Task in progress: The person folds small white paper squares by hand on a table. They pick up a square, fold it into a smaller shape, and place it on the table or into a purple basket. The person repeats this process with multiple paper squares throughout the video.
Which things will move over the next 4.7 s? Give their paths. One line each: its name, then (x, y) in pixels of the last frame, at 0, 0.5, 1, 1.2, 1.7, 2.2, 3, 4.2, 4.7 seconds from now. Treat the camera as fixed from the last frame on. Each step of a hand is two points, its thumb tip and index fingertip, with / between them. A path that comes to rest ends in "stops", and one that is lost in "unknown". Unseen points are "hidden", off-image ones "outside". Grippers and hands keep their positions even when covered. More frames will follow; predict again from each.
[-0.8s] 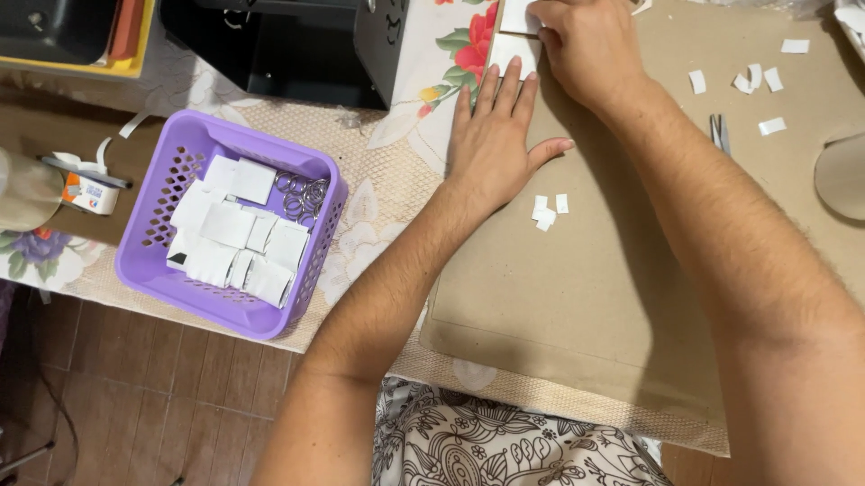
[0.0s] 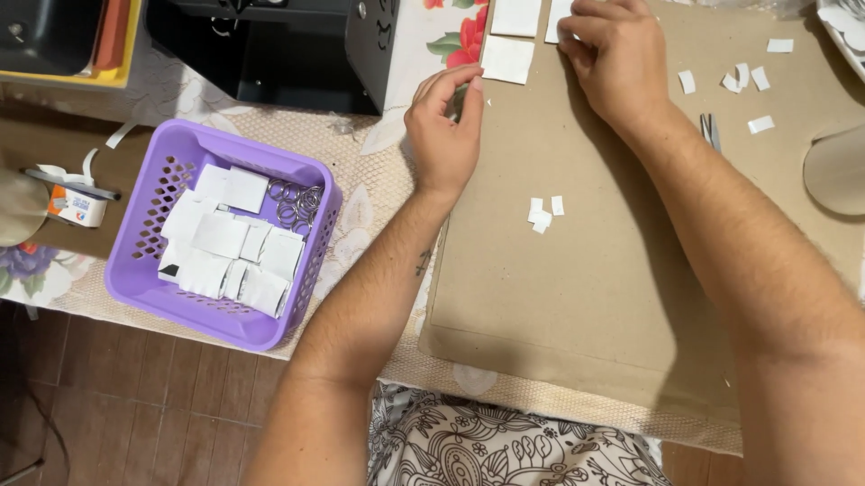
small white paper piece: (535, 208) (535, 208) (535, 208) (535, 208) (535, 208) (535, 208) (541, 207) (564, 217) (575, 217)
curled white paper strip: (628, 20) (628, 20) (628, 20) (628, 20) (628, 20) outside hidden (640, 7) hidden
left hand: (474, 83)/(482, 71) (475, 82)/(482, 70) (474, 81)/(482, 69) (475, 80)/(482, 68) (474, 82)/(483, 72) (470, 78)/(477, 68) (544, 205)/(542, 192) (554, 220)/(562, 217) (569, 234)/(577, 227)
right hand: (578, 37)/(579, 48) (627, 35)/(611, 29) unknown

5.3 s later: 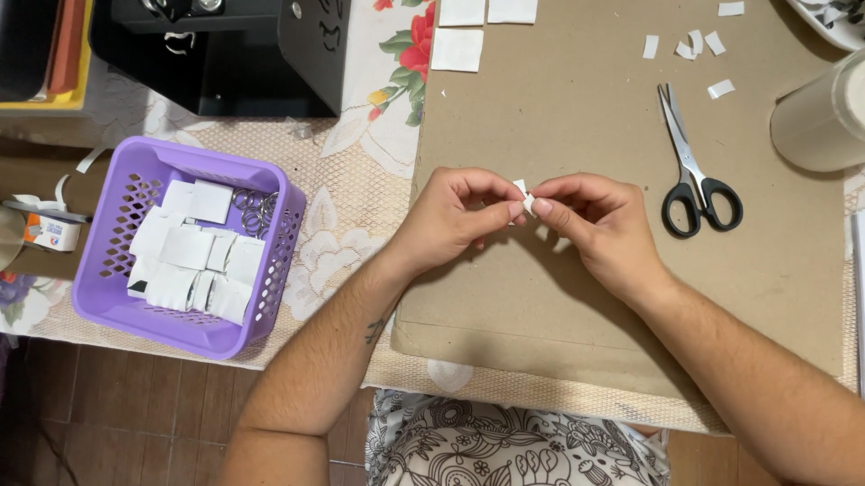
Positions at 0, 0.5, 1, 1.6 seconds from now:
right hand: (529, 209)/(531, 194) (533, 205)/(528, 193) (553, 193)/(549, 199) (536, 204)/(531, 210)

